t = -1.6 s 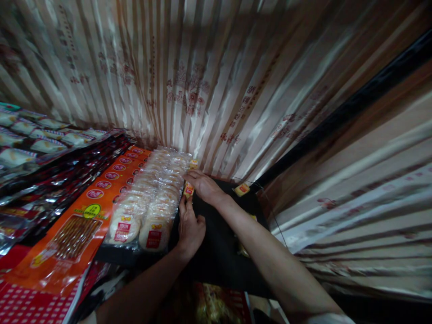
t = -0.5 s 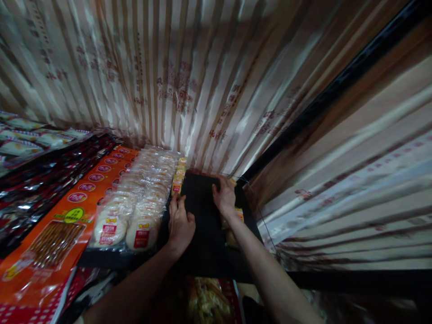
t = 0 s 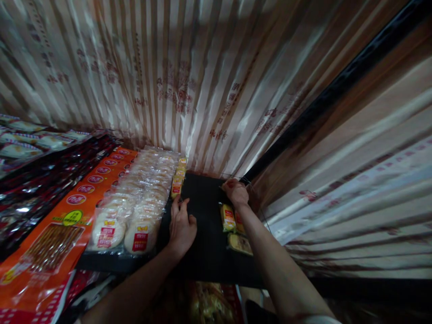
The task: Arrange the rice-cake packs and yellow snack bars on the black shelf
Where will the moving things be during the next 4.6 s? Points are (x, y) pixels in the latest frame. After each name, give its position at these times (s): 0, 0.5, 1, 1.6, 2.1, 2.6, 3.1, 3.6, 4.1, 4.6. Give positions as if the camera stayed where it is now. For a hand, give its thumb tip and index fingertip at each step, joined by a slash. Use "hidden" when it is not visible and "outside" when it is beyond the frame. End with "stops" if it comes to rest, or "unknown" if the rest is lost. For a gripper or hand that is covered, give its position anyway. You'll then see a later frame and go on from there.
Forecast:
yellow snack bar with red label: (228, 184) (206, 186) (178, 191) (177, 189) (175, 197) (175, 197) (175, 197) (175, 197) (175, 197) hidden
yellow snack bar with red label: (228, 217) (228, 217) (228, 217) (228, 217) (227, 217) (226, 218) (202, 228) (201, 227) (186, 216) (174, 203)
left hand: (190, 217)/(189, 200) (188, 220)/(189, 201) (185, 213)/(184, 200) (184, 210)/(182, 198) (193, 219)/(195, 208) (190, 226)/(194, 212) (196, 241)/(199, 218) (195, 239)/(201, 227) (188, 237)/(188, 220) (182, 238)/(180, 210)
right hand: (225, 185)/(228, 183) (205, 188)/(214, 173) (181, 203)/(180, 190) (182, 202)/(183, 187) (218, 210)/(216, 200) (220, 219)/(218, 204) (213, 235)/(200, 216) (203, 231)/(205, 215) (186, 222)/(188, 215) (178, 207)/(179, 201)

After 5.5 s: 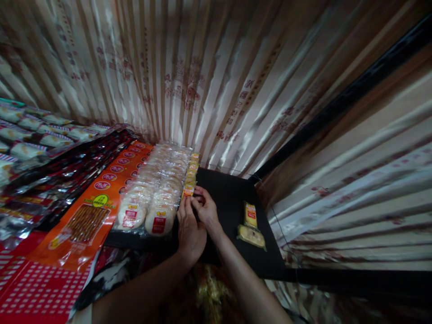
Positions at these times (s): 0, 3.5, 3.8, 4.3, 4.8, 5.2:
yellow snack bar with red label: hidden outside outside (203, 295) (213, 277) (222, 260)
left hand: (197, 225)/(192, 199) outside outside/(191, 316) (189, 302)/(194, 286) (196, 271)/(205, 278) (205, 258)/(209, 264)
right hand: (192, 198)/(194, 188) outside outside/(213, 297) (231, 301)/(219, 265) (229, 294)/(218, 257) (234, 263)/(225, 247)

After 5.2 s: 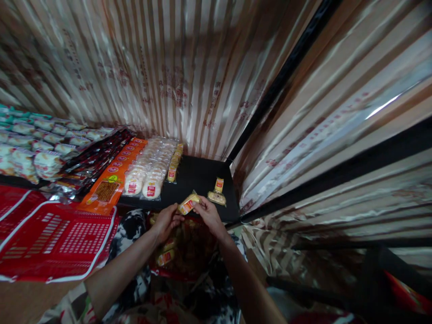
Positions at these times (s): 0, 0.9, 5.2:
yellow snack bar with red label: (219, 185) (219, 185) (187, 152)
yellow snack bar with red label: (188, 204) (194, 177) hidden
left hand: (178, 204)/(182, 208) (190, 178)/(191, 168) unknown
right hand: (193, 203)/(192, 199) (194, 181)/(194, 176) (188, 157)/(190, 154)

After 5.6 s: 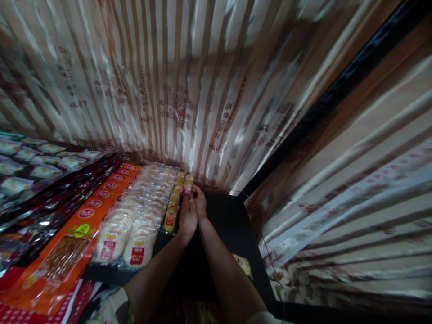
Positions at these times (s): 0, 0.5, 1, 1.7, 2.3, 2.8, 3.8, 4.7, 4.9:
yellow snack bar with red label: (242, 264) (242, 264) (226, 261) (211, 256) (209, 244) (203, 231) (186, 195) (185, 199) (185, 199)
left hand: (191, 200)/(189, 193) (203, 227)/(206, 218) (222, 273)/(232, 263) (205, 247)/(204, 237) (204, 245)/(201, 228) (198, 231)/(200, 215) (190, 212)/(189, 204) (199, 248)/(201, 237) (194, 307)/(201, 285)
right hand: (189, 192)/(191, 186) (218, 215)/(215, 207) (240, 270)/(231, 255) (211, 273)/(209, 260) (216, 255)/(215, 249) (204, 239)/(204, 232) (189, 201)/(190, 199) (200, 237)/(199, 230) (200, 285)/(196, 271)

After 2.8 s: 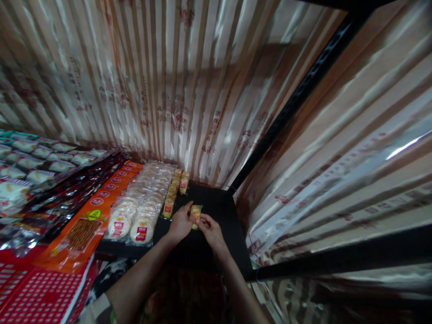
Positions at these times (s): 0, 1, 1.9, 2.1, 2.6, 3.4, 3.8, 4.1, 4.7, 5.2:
yellow snack bar with red label: (196, 216) (183, 188) stops
yellow snack bar with red label: hidden hidden hidden hidden hidden hidden hidden hidden (169, 285) (183, 258)
left hand: (192, 215)/(194, 203) (186, 202)/(185, 195) (193, 227)/(194, 221) (187, 267)/(193, 254) unknown
right hand: (197, 221)/(197, 216) (185, 192)/(186, 192) (193, 220)/(193, 216) (192, 253)/(189, 245) outside/(165, 315) (166, 297)/(163, 281) (166, 300)/(164, 295) (174, 299)/(173, 293) (178, 305)/(176, 300) (186, 271)/(183, 260)

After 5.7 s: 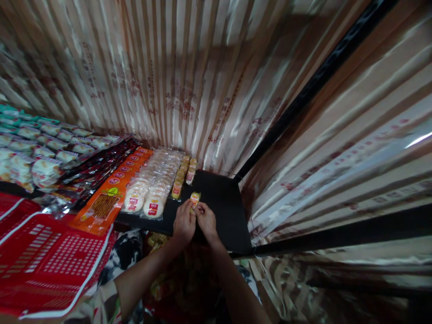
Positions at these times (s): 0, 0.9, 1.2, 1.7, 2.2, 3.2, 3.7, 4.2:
yellow snack bar with red label: (194, 200) (190, 181) stops
yellow snack bar with red label: hidden hidden hidden hidden hidden hidden (157, 255) (171, 264)
left hand: (191, 212)/(193, 202) (191, 193)/(190, 186) (191, 192)/(190, 186) (191, 192)/(191, 186) (192, 193)/(192, 187) (155, 266)/(157, 251) (153, 271)/(159, 262) (160, 268)/(164, 254)
right hand: (195, 207)/(194, 206) (192, 185)/(192, 184) (191, 187)/(191, 182) (192, 187)/(192, 177) (193, 189)/(195, 179) (164, 271)/(158, 262) unknown

